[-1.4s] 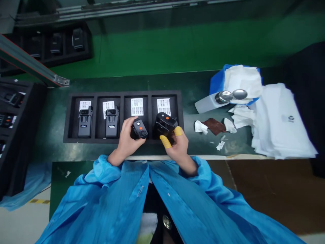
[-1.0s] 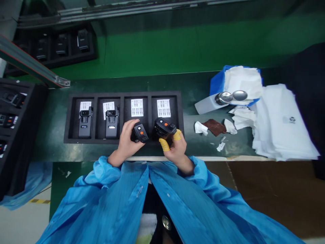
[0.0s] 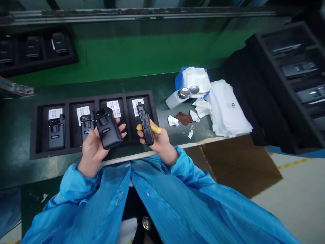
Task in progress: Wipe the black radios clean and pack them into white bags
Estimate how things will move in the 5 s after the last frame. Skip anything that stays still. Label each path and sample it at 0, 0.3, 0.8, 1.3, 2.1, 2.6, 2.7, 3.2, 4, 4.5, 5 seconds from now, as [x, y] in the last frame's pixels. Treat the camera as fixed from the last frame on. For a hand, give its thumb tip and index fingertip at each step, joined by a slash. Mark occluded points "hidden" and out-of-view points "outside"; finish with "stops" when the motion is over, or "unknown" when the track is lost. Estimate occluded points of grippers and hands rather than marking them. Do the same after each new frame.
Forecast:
black radio: [57, 133] [57, 133] [57, 133] [57, 133] [59, 130] [54, 133] [56, 133] [42, 138] [52, 144] [43, 142] [73, 137]
black radio: [87, 127] [87, 127] [87, 127] [87, 127] [87, 127] [84, 130] [80, 131] [76, 133] [74, 132] [83, 128] [107, 129]
black radio: [108, 128] [112, 131] [111, 116] [114, 105] stops
black radio: [145, 125] [144, 124] [142, 112] [138, 103] stops
left hand: [95, 127]/[112, 119] [112, 146]/[111, 115] [114, 124]/[109, 103] [114, 104]/[110, 98] [65, 133]/[51, 126] [57, 132]/[34, 124] [58, 132]/[36, 124] [32, 136]/[35, 127] [44, 138]/[55, 136] [52, 150]/[46, 133] [77, 144]/[70, 134]
right hand: [149, 123]/[141, 122] [148, 123]/[137, 125] [146, 115]/[146, 102] [139, 105]/[141, 94] [87, 141]/[96, 126] [86, 139]/[92, 122] [83, 140]/[89, 122] [79, 140]/[83, 126] [72, 144]/[81, 121] [88, 136]/[89, 119] [107, 139]/[112, 125]

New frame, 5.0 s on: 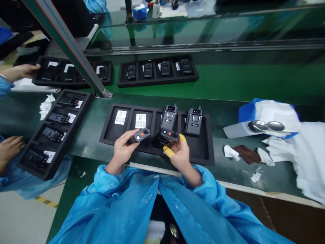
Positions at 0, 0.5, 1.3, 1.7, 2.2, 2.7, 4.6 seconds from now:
black radio: [141, 136] [143, 142] [141, 133] [137, 133] [123, 130] [120, 111] [125, 120]
black radio: [168, 138] [168, 139] [168, 138] [162, 136] [158, 132] [141, 114] [149, 122]
left hand: [140, 142]/[136, 132] [133, 143]/[142, 127] [148, 145]/[133, 120] [143, 147]/[129, 121] [121, 127]/[123, 121] [117, 108]/[119, 106] [170, 134]/[173, 123]
right hand: [163, 147]/[168, 135] [170, 147]/[167, 132] [171, 145]/[166, 133] [167, 145]/[164, 134] [162, 137]/[159, 126] [141, 117]/[148, 104] [270, 160]/[260, 153]

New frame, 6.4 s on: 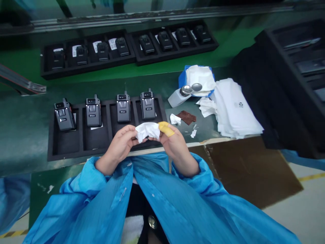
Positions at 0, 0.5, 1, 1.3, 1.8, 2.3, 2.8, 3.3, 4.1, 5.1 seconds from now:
black radio: [148, 106] [148, 106] [148, 106] [148, 106] [147, 103] [147, 126] [150, 132] [151, 133] [150, 132] [152, 132]
small white wipe: [148, 131] [162, 128] [160, 125] [183, 109] [186, 88] [171, 108] [157, 118] [157, 121] [160, 118] [165, 119]
left hand: [140, 132]/[136, 133] [143, 129]/[139, 125] [157, 122]/[159, 123] [158, 116]/[154, 103] [157, 107]/[148, 85] [151, 134]/[152, 113] [156, 138]/[157, 120] [155, 138]/[158, 122] [154, 137]/[155, 120] [157, 137]/[158, 121]
right hand: [157, 125]/[156, 127] [160, 127]/[163, 119] [164, 133]/[155, 131] [185, 112]/[176, 108] [192, 90]/[185, 96] [178, 113]/[165, 110] [164, 126]/[153, 131] [163, 126]/[154, 132] [165, 127]/[156, 130] [171, 128]/[161, 132]

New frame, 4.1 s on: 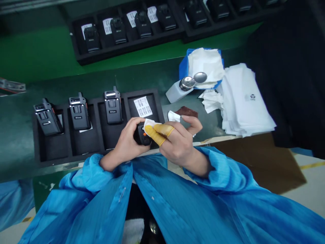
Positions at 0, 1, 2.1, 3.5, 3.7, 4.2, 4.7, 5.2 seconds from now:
black radio: [113, 106] [113, 106] [113, 104] [116, 133] [116, 133] [118, 134] stops
black radio: [143, 134] [145, 135] [141, 102] stops
small white wipe: [149, 126] [154, 127] [187, 82] [115, 127] [121, 120] [120, 127] [115, 124] [116, 126]
left hand: [147, 141]/[147, 122] [150, 141]/[151, 123] [123, 105]/[108, 88] [120, 138]/[117, 121] [121, 137]/[117, 120] [122, 139]/[120, 121] stops
right hand: [157, 133]/[148, 135] [164, 134]/[153, 137] [194, 87]/[185, 90] [129, 129]/[118, 135] [133, 124]/[119, 128] [133, 126]/[121, 131] [125, 129]/[121, 135] [128, 129]/[118, 134]

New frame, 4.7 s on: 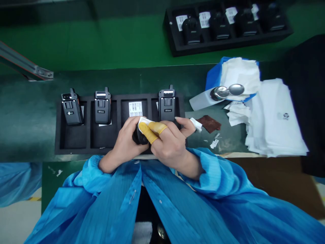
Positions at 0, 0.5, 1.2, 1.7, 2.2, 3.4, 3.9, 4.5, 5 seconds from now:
black radio: [141, 134] [141, 135] [140, 135] [141, 134] [142, 135] [141, 136] [141, 138] [139, 124] [139, 108]
small white wipe: [143, 124] [143, 126] [141, 128] [155, 125] [146, 126] [153, 128] [143, 130] [157, 128] [168, 130]
left hand: [146, 139]/[146, 122] [144, 140]/[146, 123] [143, 140]/[146, 123] [143, 140]/[147, 122] [147, 140]/[148, 123] [144, 141]/[146, 124] [144, 143]/[146, 125] [146, 128]/[137, 105] [132, 103]/[121, 89]
right hand: [154, 131]/[147, 136] [156, 131]/[144, 134] [155, 134]/[138, 134] [167, 131]/[151, 127] [156, 133]/[147, 135] [167, 135]/[160, 140] [157, 135]/[146, 137] [169, 139]/[159, 136] [177, 141]/[170, 142]

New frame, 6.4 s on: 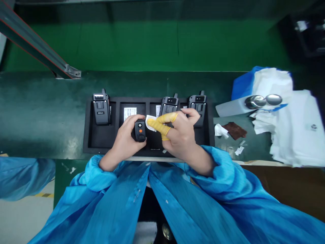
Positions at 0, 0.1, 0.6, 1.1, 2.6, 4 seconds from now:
right hand: [162, 126]/[146, 126] [157, 126]/[143, 128] [163, 129]/[147, 128] [157, 134]/[148, 137] [160, 132]/[148, 133] [162, 129]/[155, 133]

